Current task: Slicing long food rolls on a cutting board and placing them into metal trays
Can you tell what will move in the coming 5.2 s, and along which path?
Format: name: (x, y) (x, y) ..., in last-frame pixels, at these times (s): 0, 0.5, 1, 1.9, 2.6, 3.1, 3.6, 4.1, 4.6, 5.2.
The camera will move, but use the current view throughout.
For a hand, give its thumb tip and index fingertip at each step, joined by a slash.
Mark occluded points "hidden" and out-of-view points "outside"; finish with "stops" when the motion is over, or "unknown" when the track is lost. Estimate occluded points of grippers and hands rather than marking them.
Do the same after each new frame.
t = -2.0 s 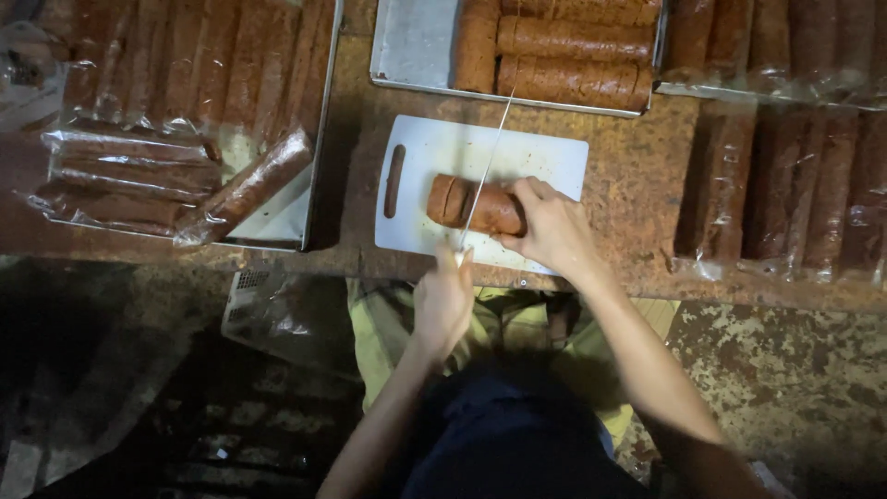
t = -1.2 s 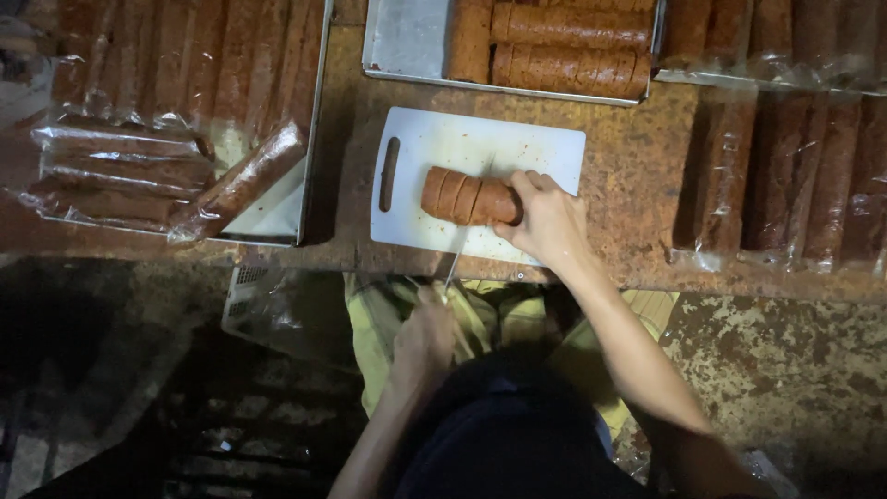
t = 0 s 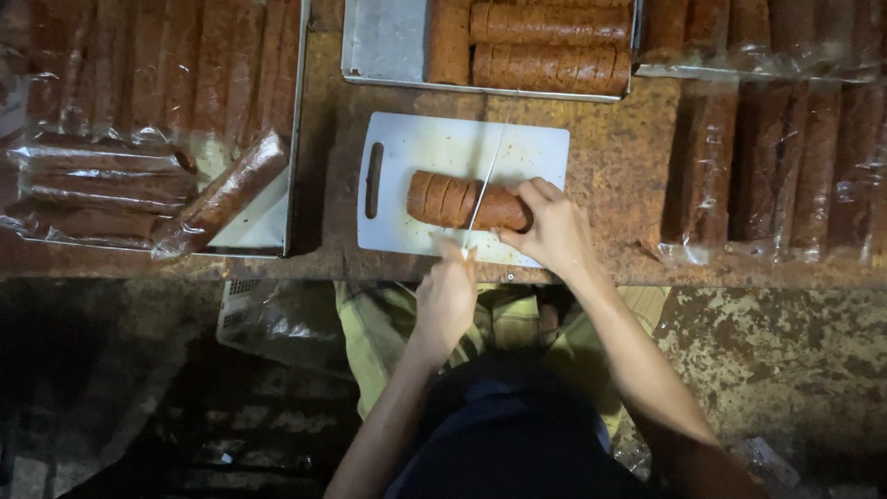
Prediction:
white-handled knife: (480, 198) (455, 275) (517, 160) (469, 269) (531, 183) (480, 276) (542, 195) (538, 205) (494, 280) (572, 181)
left hand: (475, 259)/(456, 252) (446, 350)/(436, 356) (504, 235)/(482, 228) (455, 344)/(436, 332) (515, 245)/(497, 243) (463, 343)/(438, 317) (518, 267)/(500, 258) (520, 264)/(504, 268) (478, 341)/(466, 351) (541, 256)/(522, 251)
right hand: (498, 236)/(512, 197) (499, 246)/(503, 183) (513, 237)/(526, 201) (522, 244)/(528, 195) (527, 234)/(540, 208) (525, 233)/(544, 209) (541, 243)/(550, 205) (539, 238)/(550, 216) (546, 245)/(561, 211) (552, 241)/(563, 211)

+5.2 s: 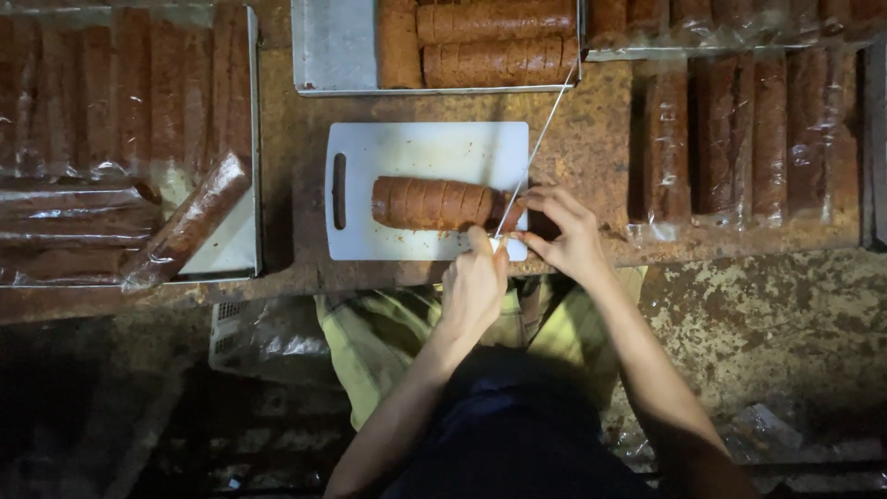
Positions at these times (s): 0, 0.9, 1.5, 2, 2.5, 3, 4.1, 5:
white-handled knife: (527, 173) (489, 250) (494, 224) (320, 206) stops
brown food roll: (449, 205) (447, 208) (449, 206) (437, 206) (397, 153) (338, 4) (329, 31) (329, 31)
brown food roll: (668, 147) (668, 147) (668, 147) (668, 147) (668, 147) (668, 147) (603, 157) (470, 210)
clear plastic wrapper: (668, 151) (668, 151) (668, 151) (668, 151) (668, 151) (668, 151) (600, 146) (471, 228)
left hand: (504, 250)/(486, 247) (471, 313)/(456, 313) (478, 273)/(462, 277) (352, 218)/(298, 211) (409, 191)/(361, 144) (363, 57)/(334, 46) (450, 214)/(451, 210) (459, 257)/(447, 242)
right hand: (515, 234)/(520, 203) (510, 238)/(516, 215) (522, 242)/(532, 204) (492, 243)/(488, 190) (452, 161)/(425, 111) outside (599, 210)/(619, 165) (468, 248)/(477, 194)

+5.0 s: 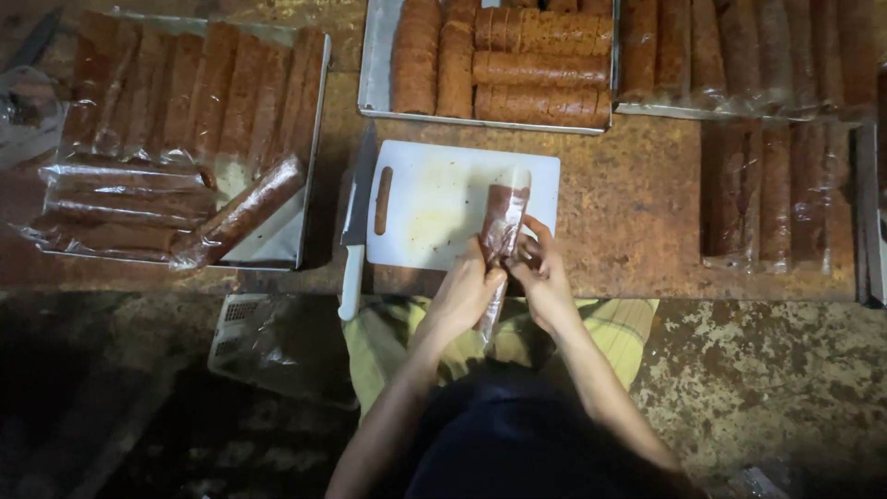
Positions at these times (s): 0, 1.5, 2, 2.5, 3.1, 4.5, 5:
white-handled knife: (356, 222) (356, 222) (354, 211) (355, 240) (444, 175) (454, 183) (436, 252)
brown food roll: (502, 233) (490, 224) (483, 221) stops
clear plastic wrapper: (502, 249) (290, 352) hidden hidden hidden hidden hidden
left hand: (501, 267)/(489, 254) (284, 363)/(270, 366) (360, 244)/(344, 236) (382, 273)/(375, 279) (446, 223)/(427, 237) (452, 223)/(434, 231) (431, 305)/(416, 311)
right hand: (507, 261)/(521, 214) (482, 249)/(471, 200) (463, 242)/(454, 200) (447, 236)/(445, 204) (450, 237)/(454, 208) (464, 241)/(468, 207) (464, 237)/(469, 210)

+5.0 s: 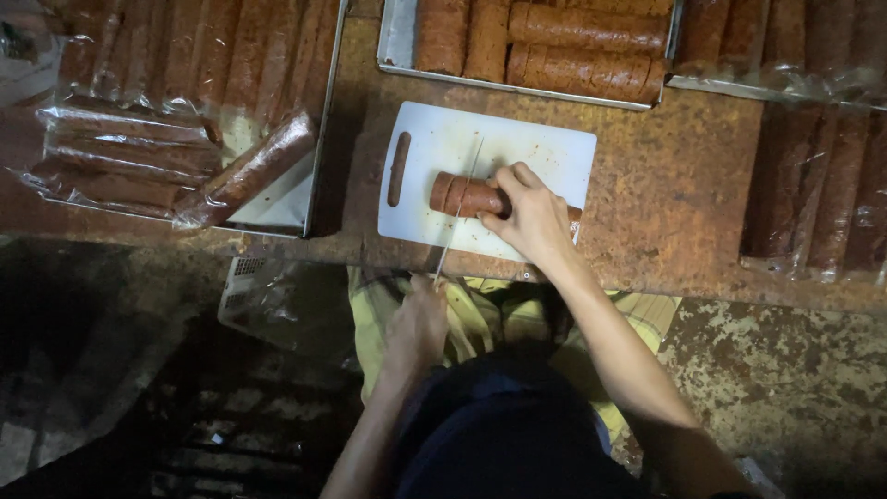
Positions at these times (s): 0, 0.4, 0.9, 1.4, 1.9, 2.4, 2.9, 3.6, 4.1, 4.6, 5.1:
white-handled knife: (452, 229) (444, 249) (498, 152) (458, 258) (488, 210) (516, 171) (476, 268) (538, 170) (492, 252) (512, 228) (557, 183)
left hand: (443, 290)/(426, 295) (432, 325)/(428, 326) (495, 211)/(477, 220) (449, 301)/(434, 309) (476, 278)/(464, 281) (504, 232)/(486, 236) (449, 338)/(441, 326) (524, 226)/(501, 230) (479, 307)/(461, 308) (497, 294)/(471, 282) (539, 238)/(518, 240)
right hand: (485, 222)/(494, 193) (496, 235)/(494, 188) (501, 232)/(510, 195) (496, 225)/(508, 195) (516, 239)/(527, 203) (516, 235)/(529, 203) (517, 232)/(536, 197) (530, 238)/(542, 205) (529, 232)/(546, 210) (541, 244)/(549, 210) (542, 238)/(557, 211)

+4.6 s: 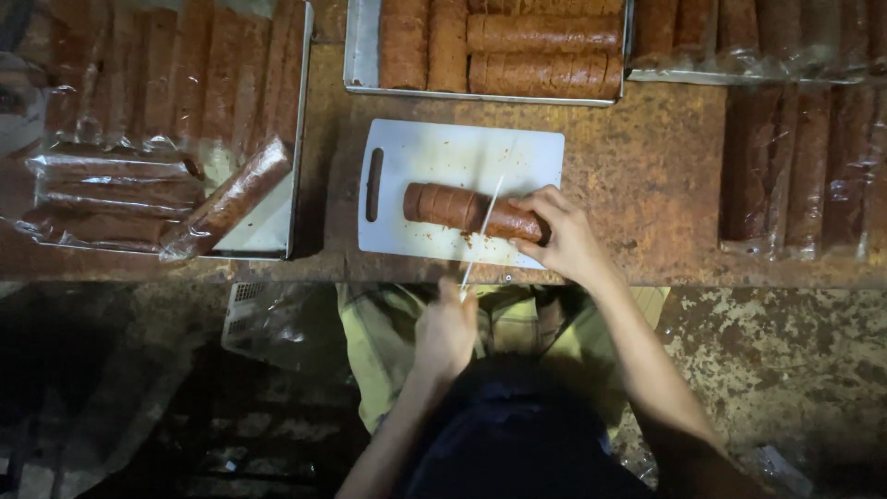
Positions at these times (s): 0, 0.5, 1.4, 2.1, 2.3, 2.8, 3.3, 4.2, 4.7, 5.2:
white-handled knife: (481, 233) (512, 187) (490, 244) (523, 212) (509, 236) (491, 276) (553, 190) (476, 267) (336, 199) (336, 199)
brown food roll: (477, 213) (477, 211) (480, 215) (481, 213) (480, 214) (481, 214) (482, 212) (480, 217) (463, 206) (354, 14)
left hand: (475, 299)/(451, 289) (508, 240)/(490, 244) (490, 303)/(473, 299) (519, 262)/(505, 265) (496, 297)/(481, 301) (483, 332)/(465, 333) (544, 254)/(524, 253) (463, 335)/(468, 314) (397, 221)/(364, 141) (368, 90)/(318, 47)
right hand: (513, 246)/(516, 212) (515, 239)/(525, 212) (531, 250)/(533, 217) (532, 244)/(548, 224) (533, 245)/(548, 223) (543, 251)/(546, 221) (546, 246)/(554, 223) (549, 251)/(553, 222) (507, 253)/(504, 197) outside

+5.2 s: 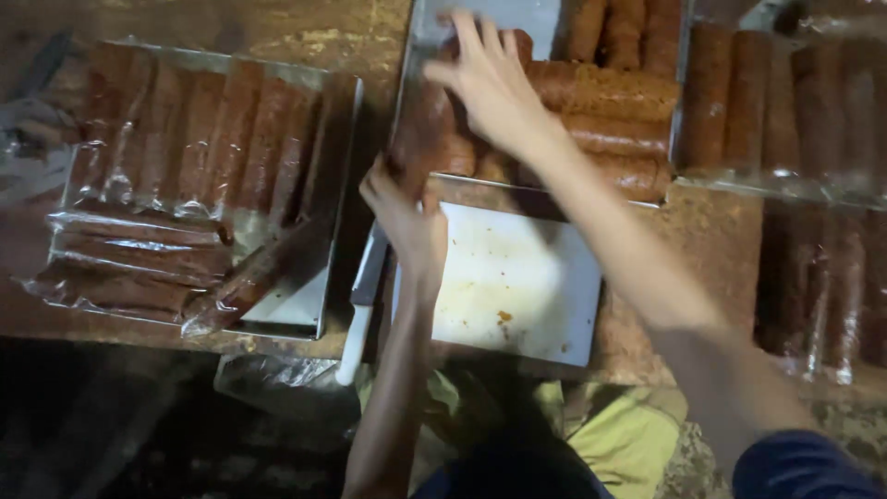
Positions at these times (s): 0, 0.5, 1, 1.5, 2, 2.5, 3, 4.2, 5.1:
white-handled knife: (370, 270) (370, 270) (370, 270) (370, 270) (370, 270) (370, 270) (370, 270) (364, 274) (466, 249)
brown food roll: (783, 284) (783, 284) (783, 284) (791, 274) (675, 315) (567, 308) (520, 297) (508, 311) (515, 313)
clear plastic wrapper: (783, 288) (783, 288) (783, 288) (791, 277) (681, 306) (520, 344) (249, 390) hidden hidden
left hand: (426, 198)/(380, 155) (422, 162)/(403, 133) (430, 173)/(381, 133) (502, 312)/(504, 307) (620, 402)/(593, 352) (527, 424)/(559, 403) (236, 450)/(230, 449) (372, 344)/(352, 327) (463, 335)/(446, 334)
right hand: (481, 85)/(440, 84) (419, 69)/(399, 35) (390, 63)/outside (761, 301)/(862, 301) (646, 361)/(702, 330) (569, 338)/(561, 301) (513, 346)/(507, 290) (495, 362)/(488, 306) (476, 342)/(489, 312)

